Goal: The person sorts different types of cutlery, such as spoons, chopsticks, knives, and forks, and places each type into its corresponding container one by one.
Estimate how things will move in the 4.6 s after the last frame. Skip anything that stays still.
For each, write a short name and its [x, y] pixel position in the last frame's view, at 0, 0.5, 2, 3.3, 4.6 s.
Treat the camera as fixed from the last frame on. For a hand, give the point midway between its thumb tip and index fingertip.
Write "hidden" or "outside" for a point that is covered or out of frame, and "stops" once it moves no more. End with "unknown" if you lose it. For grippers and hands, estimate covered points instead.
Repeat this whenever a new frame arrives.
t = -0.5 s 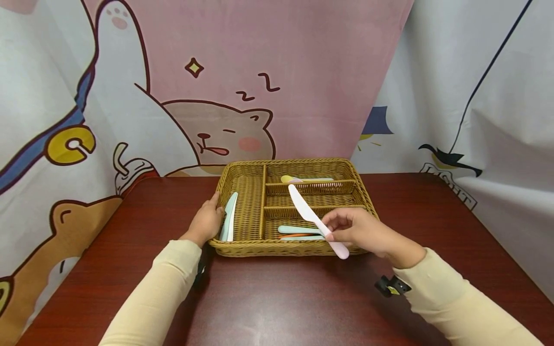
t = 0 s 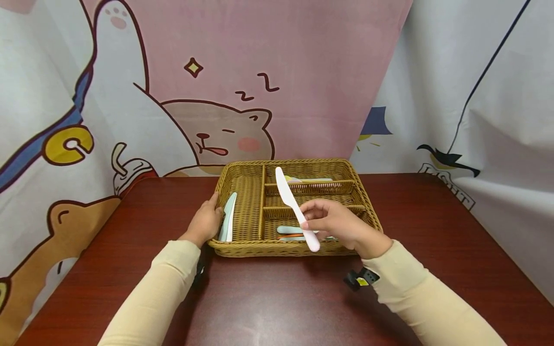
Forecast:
pale pink plastic knife: [297, 210] [276, 199] [233, 197] [228, 208] hidden
right hand: [306, 221] [282, 209] [236, 203] [231, 212] unknown

